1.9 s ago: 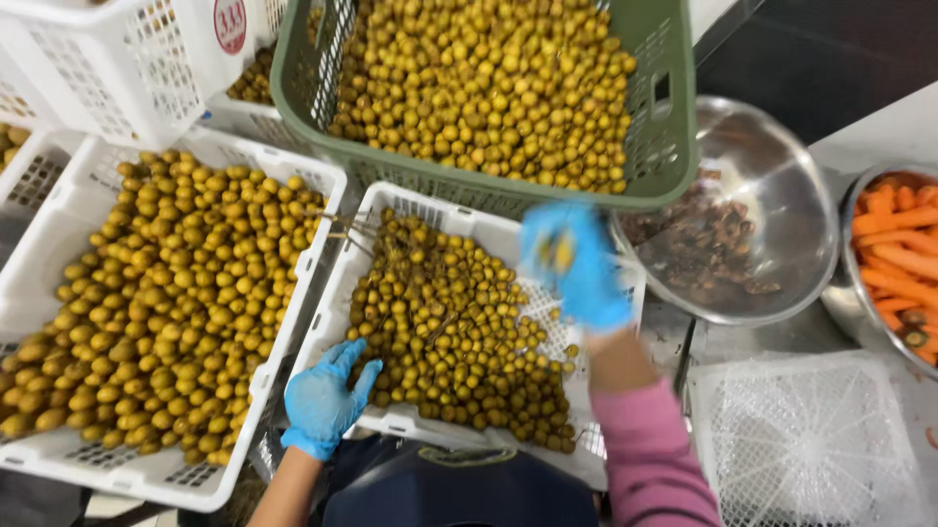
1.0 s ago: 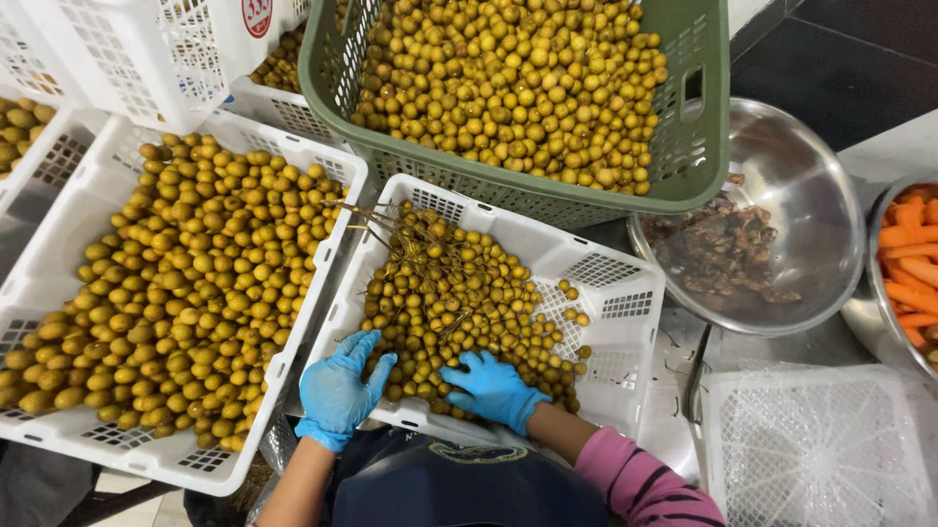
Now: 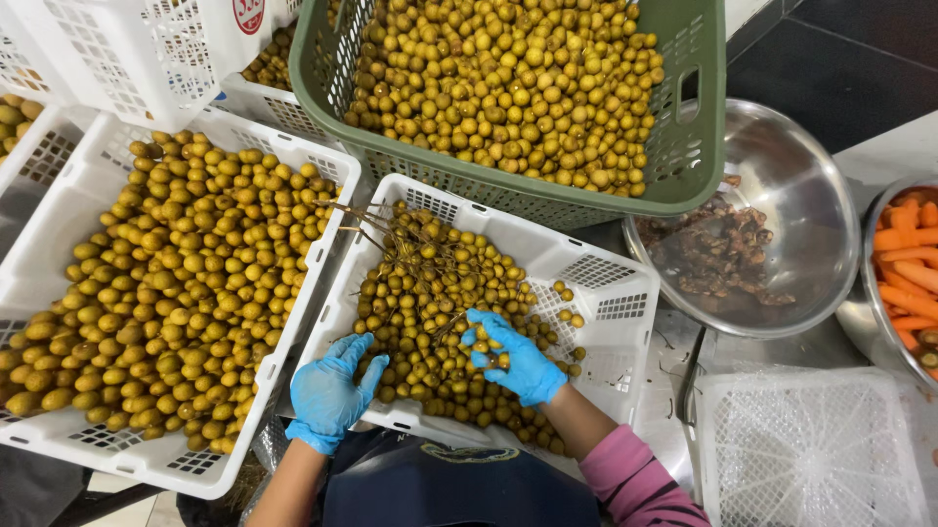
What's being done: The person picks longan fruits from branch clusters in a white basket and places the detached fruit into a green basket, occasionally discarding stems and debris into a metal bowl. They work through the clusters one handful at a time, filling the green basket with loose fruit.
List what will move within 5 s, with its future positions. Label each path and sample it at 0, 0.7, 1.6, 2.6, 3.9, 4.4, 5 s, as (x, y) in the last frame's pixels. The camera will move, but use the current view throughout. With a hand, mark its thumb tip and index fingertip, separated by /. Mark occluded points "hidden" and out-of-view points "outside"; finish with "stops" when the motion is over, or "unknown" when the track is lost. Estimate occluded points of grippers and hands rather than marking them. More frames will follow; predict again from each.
handful of longans: hidden hidden hidden hidden (505, 372) (621, 152) hidden
left hand: (384, 361)/(368, 339) (366, 357)/(349, 335) (364, 403)/(348, 380) (357, 369)/(344, 351) (385, 380)/(373, 364) (400, 384)/(389, 367) (399, 392)/(389, 378)
right hand: (490, 324)/(471, 320) (407, 366)/(395, 332) (439, 378)/(417, 381) (408, 355)/(404, 336) (521, 335)/(487, 339) (631, 193)/(606, 172) (490, 394)/(487, 378)

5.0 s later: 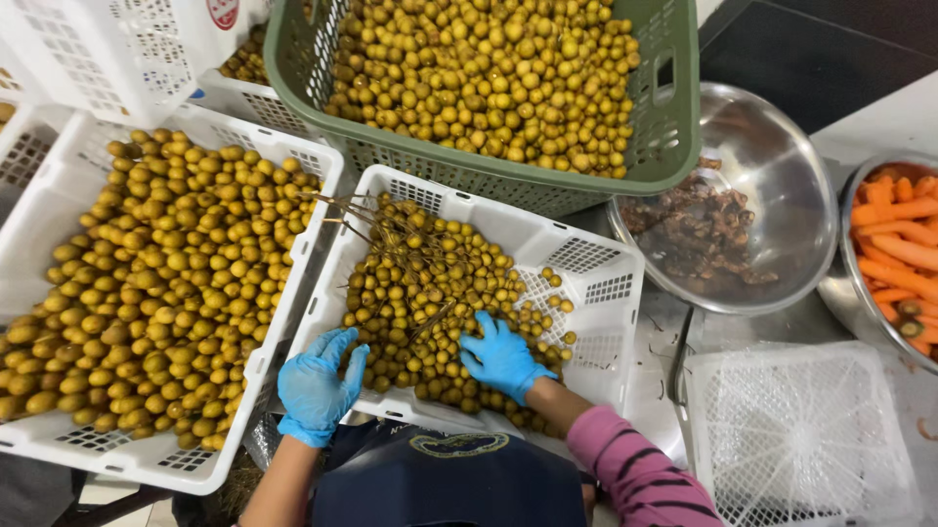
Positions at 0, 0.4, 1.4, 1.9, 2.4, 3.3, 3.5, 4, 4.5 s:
handful of longans: hidden hidden hidden hidden hidden (522, 281) (520, 282) (513, 283) (589, 114)
left hand: (364, 349)/(354, 335) (357, 359)/(346, 345) (351, 333)/(340, 316) (355, 334)/(343, 319) (355, 336)/(345, 321) (369, 334)/(359, 321) (370, 332)/(360, 319) (372, 330)/(362, 316) (363, 334)/(353, 318)
right hand: (465, 358)/(462, 343) (472, 344)/(476, 341) (519, 206)/(485, 227) (475, 300)/(480, 267) (475, 302)/(469, 282) (547, 250)/(511, 254) (548, 248)/(508, 255) (528, 250)/(500, 265) (624, 97)/(607, 80)

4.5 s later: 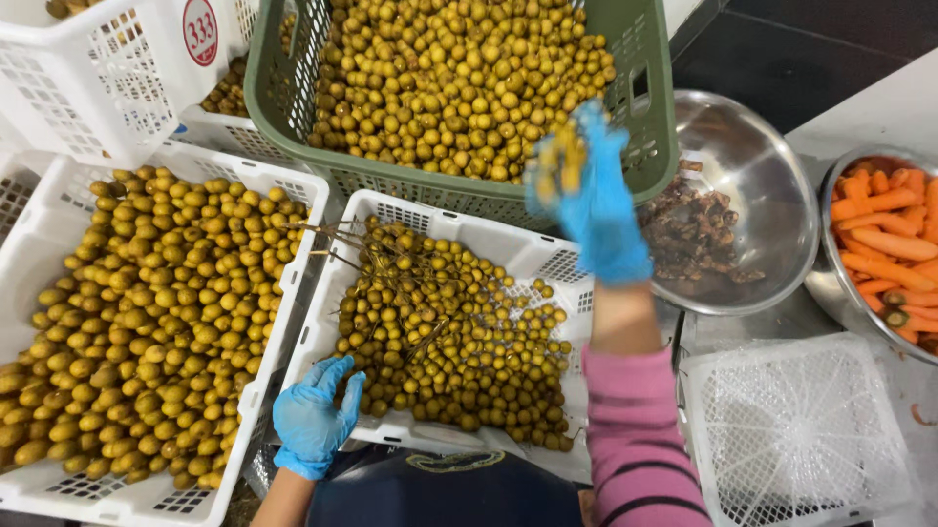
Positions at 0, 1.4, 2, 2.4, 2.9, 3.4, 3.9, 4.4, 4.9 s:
handful of longans: hidden hidden (493, 328) (491, 336) (482, 360) hidden hidden hidden hidden
single longan: hidden hidden hidden hidden (428, 363) (347, 356) (358, 339) (359, 332) (249, 201)
left hand: (359, 377)/(349, 362) (354, 389)/(343, 376) (363, 375)/(351, 361) (370, 376)/(353, 357) (423, 332)/(445, 334) (347, 326)/(355, 329) (351, 316)/(365, 318) (355, 327)/(363, 308) (236, 178)/(238, 176)
right hand: (591, 145)/(575, 128) (454, 355)/(455, 350) (515, 287)/(475, 299) (493, 292)/(475, 330) (498, 301)/(447, 325) (510, 304)/(508, 310) (490, 324)/(483, 315) (476, 282)/(472, 263) (488, 249)/(478, 222)

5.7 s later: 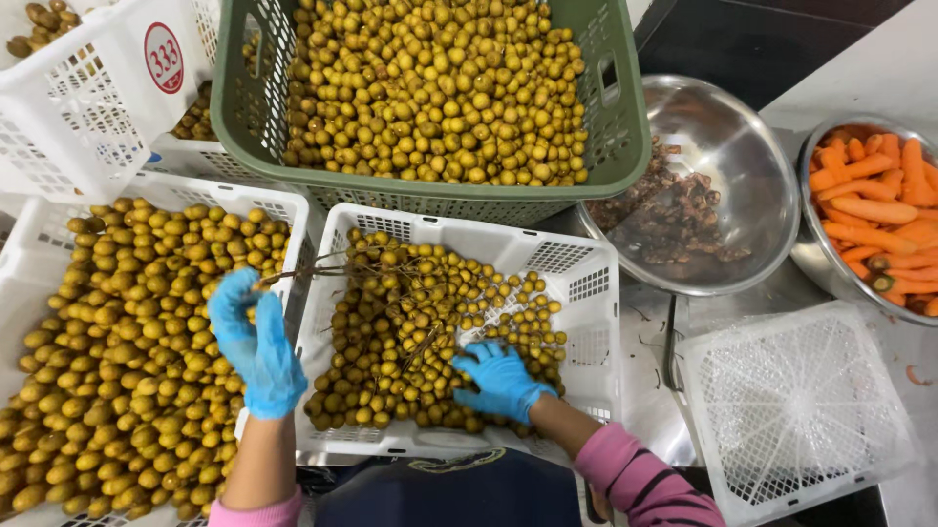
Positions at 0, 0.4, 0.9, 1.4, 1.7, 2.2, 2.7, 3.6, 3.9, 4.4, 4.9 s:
thin brown longan twig: (290, 274) (313, 329) stops
handful of longans: hidden hidden (486, 375) (513, 339) (542, 130) hidden hidden hidden hidden hidden hidden
handful of longans: hidden hidden hidden hidden hidden hidden (501, 374) (528, 355) (535, 331) hidden hidden
left hand: (271, 299)/(247, 276) (320, 383)/(322, 366) (433, 372)/(442, 340) (424, 347)/(431, 341) (422, 337)/(427, 334) (420, 338)/(428, 334) (416, 344)/(425, 341) (421, 339)/(432, 333) (419, 341)/(430, 334) stops
right hand: (456, 399)/(456, 355) (475, 411)/(462, 381) (487, 341)/(460, 350) (503, 305)/(486, 318) (551, 171)/(552, 149) (514, 376)/(519, 349) (481, 392)/(494, 376) (518, 326)/(503, 309) (510, 296)/(478, 287) (498, 349)/(505, 343) (510, 422)/(499, 373)

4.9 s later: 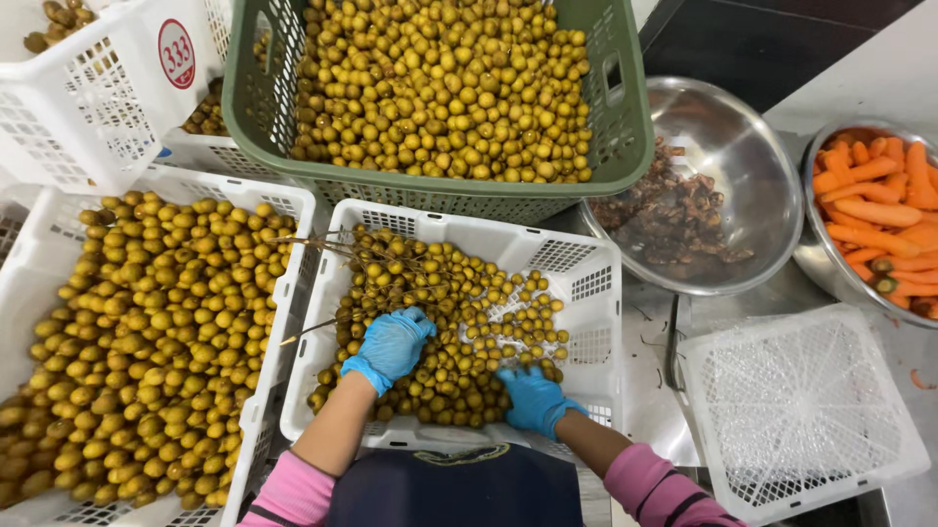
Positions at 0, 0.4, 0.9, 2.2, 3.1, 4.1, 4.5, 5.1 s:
right hand: (511, 418)/(500, 370) (491, 412)/(489, 390) (529, 357)/(514, 307) (516, 388)/(512, 366) (513, 319)/(497, 308) (459, 208)/(457, 180) (473, 347)/(475, 332) (452, 381)/(461, 374)

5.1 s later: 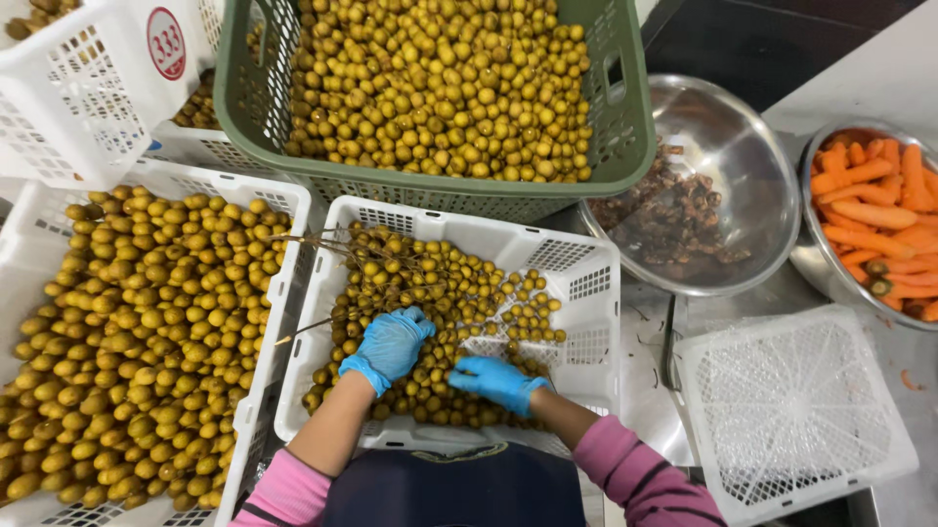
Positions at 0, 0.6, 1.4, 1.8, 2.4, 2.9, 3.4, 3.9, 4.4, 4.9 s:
handful of longans: hidden (502, 324) (483, 333) (464, 321) (405, 210) hidden hidden hidden hidden hidden
handful of longans: hidden hidden hidden hidden hidden hidden (437, 395) (478, 341) (486, 337) (486, 55)
left hand: (414, 340)/(426, 331) (416, 333)/(431, 322) (481, 352)/(480, 329) (469, 334)/(469, 329) (374, 331)/(368, 332) (350, 349)/(338, 320) (365, 363)/(350, 346) (367, 362)/(354, 347) (366, 358)/(356, 346) (356, 364)/(347, 351)
right hand: (448, 379)/(456, 373) (520, 300)/(487, 298) (492, 302)/(473, 308) (465, 298)/(450, 303) (385, 206)/(383, 171) (451, 381)/(449, 329) (436, 408)/(425, 392) (486, 310)/(455, 303) (478, 318)/(463, 311) (526, 153)/(523, 147)

